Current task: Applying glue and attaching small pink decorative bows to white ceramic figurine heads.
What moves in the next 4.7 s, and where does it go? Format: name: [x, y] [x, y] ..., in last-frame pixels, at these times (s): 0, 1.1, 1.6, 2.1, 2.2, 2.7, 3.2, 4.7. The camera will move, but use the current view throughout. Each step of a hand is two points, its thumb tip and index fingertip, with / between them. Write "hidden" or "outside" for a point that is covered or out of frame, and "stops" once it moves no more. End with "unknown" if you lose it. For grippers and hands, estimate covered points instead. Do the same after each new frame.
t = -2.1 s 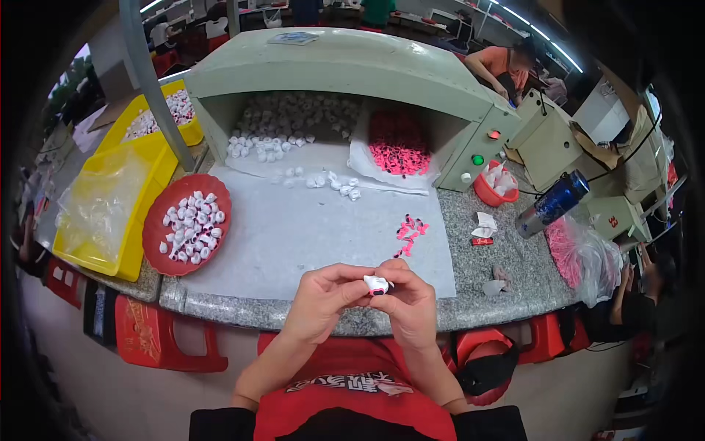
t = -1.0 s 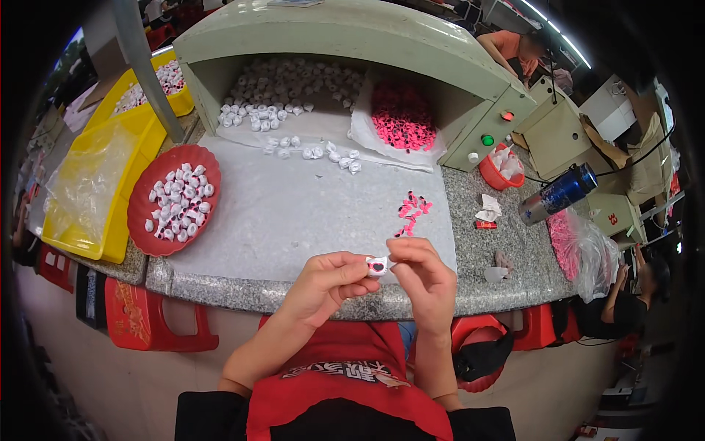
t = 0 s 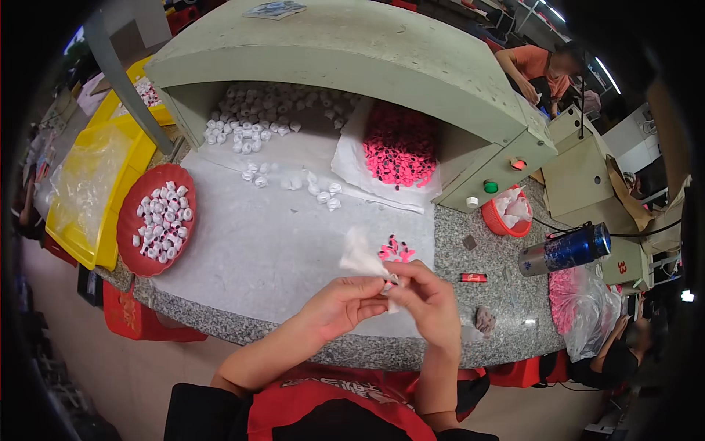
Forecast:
white figurine head with pink bow: [389, 286] [300, 278] hidden hidden hidden hidden hidden hidden
white tissue: [363, 258] [498, 249] stops
translucent glue bottle: [476, 335] [476, 335] [476, 335] [479, 333] [476, 333] [401, 259] [373, 296] [374, 293]
white figurine head: [334, 204] [334, 204] [334, 204] [332, 218] [332, 222] [330, 240] stops
left hand: [373, 276]/[387, 278] [292, 278]/[305, 269] [161, 222]/[157, 212] [338, 199]/[344, 186] [331, 210]/[335, 199] [324, 250]/[329, 225] [327, 253]/[320, 228] [327, 255]/[323, 232]
right hand: [408, 275]/[404, 260] [302, 290]/[307, 269] [491, 268]/[504, 264] [480, 335]/[498, 337] [467, 331]/[479, 329] [396, 266]/[409, 250] [361, 293]/[370, 272] [363, 286]/[369, 270]

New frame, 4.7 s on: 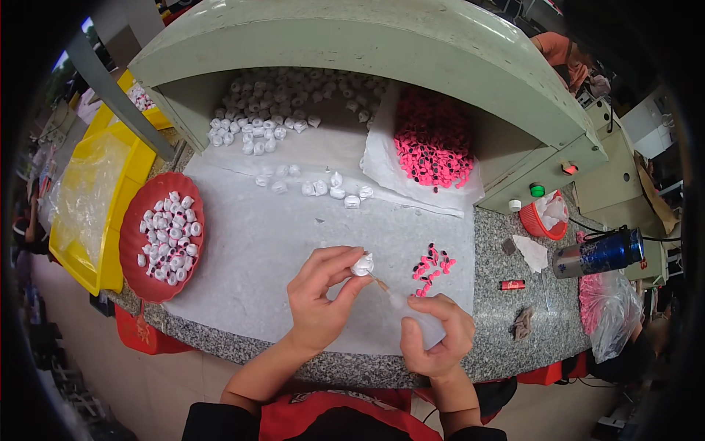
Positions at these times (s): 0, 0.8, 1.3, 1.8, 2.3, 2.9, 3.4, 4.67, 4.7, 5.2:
translucent glue bottle: [421, 322] [424, 320] [459, 289] [421, 309] [436, 322] [432, 317] [428, 321] [426, 324] [426, 322] [406, 308]
white figurine head: [362, 265] [360, 265] [364, 267] [377, 284] [382, 293] [390, 304] [387, 306] [385, 312] [385, 313] [365, 303]
small pink and black bow: [423, 290] [423, 290] [423, 290] [409, 300] [393, 312] [391, 312] hidden [385, 305] [385, 306] [365, 296]
left hand: [362, 278]/[358, 253] [360, 280]/[356, 248] [364, 282]/[361, 250] [372, 298]/[373, 267] [379, 306]/[384, 277] [385, 318]/[394, 292] [381, 314]/[389, 294] [375, 314]/[375, 301] [375, 317]/[375, 302] [357, 311]/[355, 297]
right hand: [409, 316]/[417, 299] [410, 315]/[420, 298] [449, 296]/[457, 277] [411, 306]/[419, 296] [397, 321]/[403, 311] [396, 316]/[405, 302] [395, 317]/[400, 304] [387, 320]/[393, 303] [387, 321]/[393, 303] [369, 311]/[374, 293]

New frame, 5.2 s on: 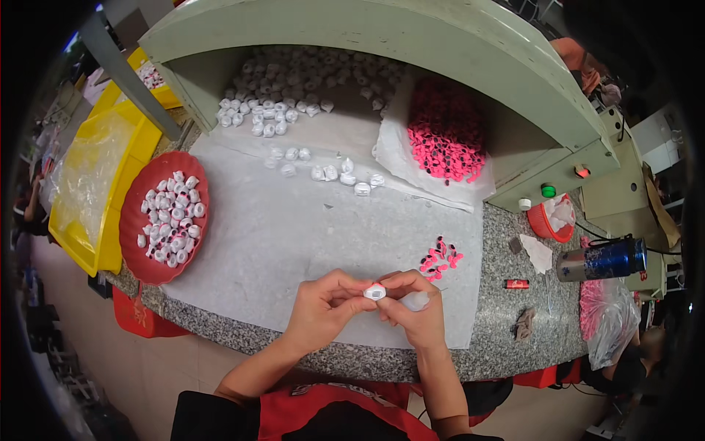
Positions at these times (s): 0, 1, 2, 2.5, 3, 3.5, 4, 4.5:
translucent glue bottle: [415, 300] [443, 292] [443, 342] [437, 349] [441, 349] [443, 351] [444, 352] [462, 287]
white figurine head: [318, 173] [368, 255] [386, 277] [382, 275] [384, 279] [385, 281] [380, 280] [370, 269]
left hand: [365, 300]/[365, 285] [358, 263]/[367, 235] [381, 291]/[371, 270] [376, 289]/[370, 273] [380, 295]/[372, 275] [379, 298]/[374, 269] [377, 298]/[369, 270] [366, 287]/[360, 259]
right hand: [378, 300]/[383, 282] [423, 306]/[441, 279] [422, 335]/[442, 316] [419, 338]/[437, 323] [422, 337]/[441, 324] [425, 344]/[443, 326] [425, 341]/[443, 327] [462, 287]/[458, 279]

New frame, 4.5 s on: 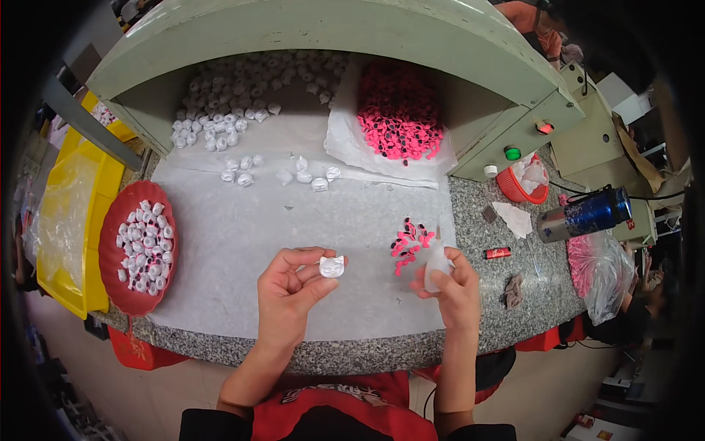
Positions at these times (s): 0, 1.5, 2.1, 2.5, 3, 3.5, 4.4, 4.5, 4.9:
translucent glue bottle: [436, 268] [407, 306] [407, 307] [419, 305] [406, 297] [391, 287] [414, 299] [432, 301] [429, 280]
white figurine head: [332, 266] [358, 288] [357, 288] [374, 300] [364, 304] [352, 290] hidden hidden hidden
white figurine head: [245, 180] [245, 180] [245, 180] [245, 180] [245, 180] [245, 180] [256, 184] [257, 184] [318, 273]
small pink and black bow: [400, 267] [360, 297] [368, 296] [374, 295] [357, 298] hidden hidden hidden hidden
left hand: [333, 284]/[321, 257] [353, 299]/[355, 276] [352, 294]/[356, 272] [366, 314]/[362, 292] [362, 316]/[355, 298] [351, 305]/[345, 284] [249, 183]/[251, 172] [257, 189]/[260, 176] [316, 289]/[324, 253]
right hand: [435, 267]/[431, 259] [369, 300]/[372, 284] [367, 301]/[374, 286] [371, 313]/[384, 289] [364, 311]/[371, 292] [353, 293]/[356, 278] [381, 294]/[393, 275] [401, 294]/[415, 273] [416, 291]/[432, 258]

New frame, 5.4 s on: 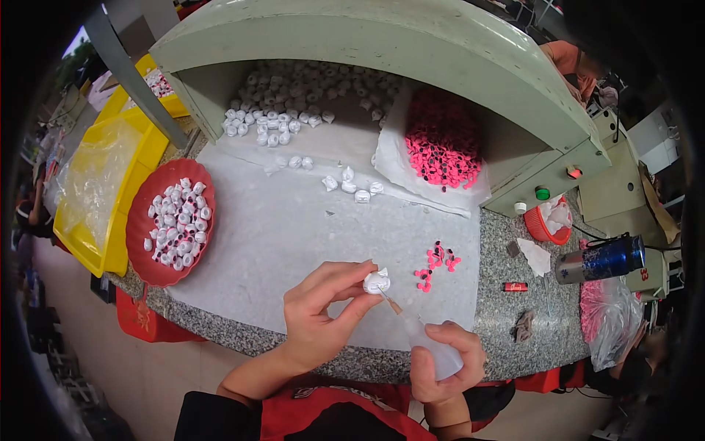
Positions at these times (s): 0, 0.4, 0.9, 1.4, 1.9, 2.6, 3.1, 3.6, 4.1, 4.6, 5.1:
translucent glue bottle: [435, 353] [435, 350] [439, 353] [444, 352] [447, 351] [437, 258] [436, 250] [435, 311] [430, 309] [431, 312] [423, 305]
white figurine head: [377, 282] [377, 283] [375, 283] [377, 283] [376, 283] [370, 279] [364, 278] [382, 279] [384, 292] [387, 298] [383, 286]
left hand: [370, 297]/[371, 264] [370, 297]/[371, 266] [367, 295]/[372, 268] [369, 299]/[372, 263] [367, 297]/[373, 264] [366, 293]/[368, 260] [363, 292]/[364, 261] [373, 292]/[378, 266] [376, 305]/[383, 279] [379, 303]/[385, 291] [375, 294]/[379, 270]
right hand: [414, 352]/[431, 328] [412, 340]/[434, 323] [417, 341]/[434, 325] [423, 351]/[437, 329] [426, 340]/[443, 324] [430, 257]/[439, 254] [430, 255]/[437, 246] [391, 305]/[402, 293] [388, 304]/[400, 287] [388, 313]/[398, 294] [383, 306]/[398, 282]

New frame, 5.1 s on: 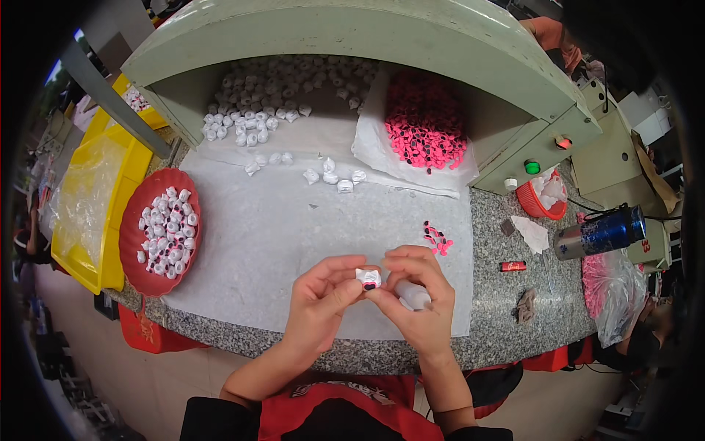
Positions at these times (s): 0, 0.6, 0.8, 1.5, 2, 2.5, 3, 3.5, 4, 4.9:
translucent glue bottle: [413, 294] [419, 300] [408, 293] [394, 270] [427, 283] [425, 330] [423, 327] [425, 328] [425, 332] [461, 260]
white figurine head: [368, 278] [374, 295] [362, 293] hidden hidden hidden hidden hidden hidden hidden
white figurine head: [252, 169] [252, 169] [252, 169] [252, 169] [310, 220] [349, 257] [350, 265] [349, 265] [352, 268] [365, 270]
left hand: [362, 287]/[364, 262] [368, 307]/[365, 286] [361, 305]/[355, 286] [196, 214]/[186, 200] [300, 218]/[312, 199] [355, 276]/[347, 238] [355, 280]/[347, 251] [352, 280]/[345, 253] [354, 287]/[348, 253] [361, 288]/[357, 257]
right hand: [372, 298]/[385, 272] [376, 304]/[384, 288] [367, 296]/[371, 285] [357, 267]/[364, 253] [405, 288]/[425, 261] [397, 324]/[424, 300] [395, 318]/[418, 297] [402, 316]/[416, 300] [402, 320]/[419, 303] [443, 261]/[446, 254]

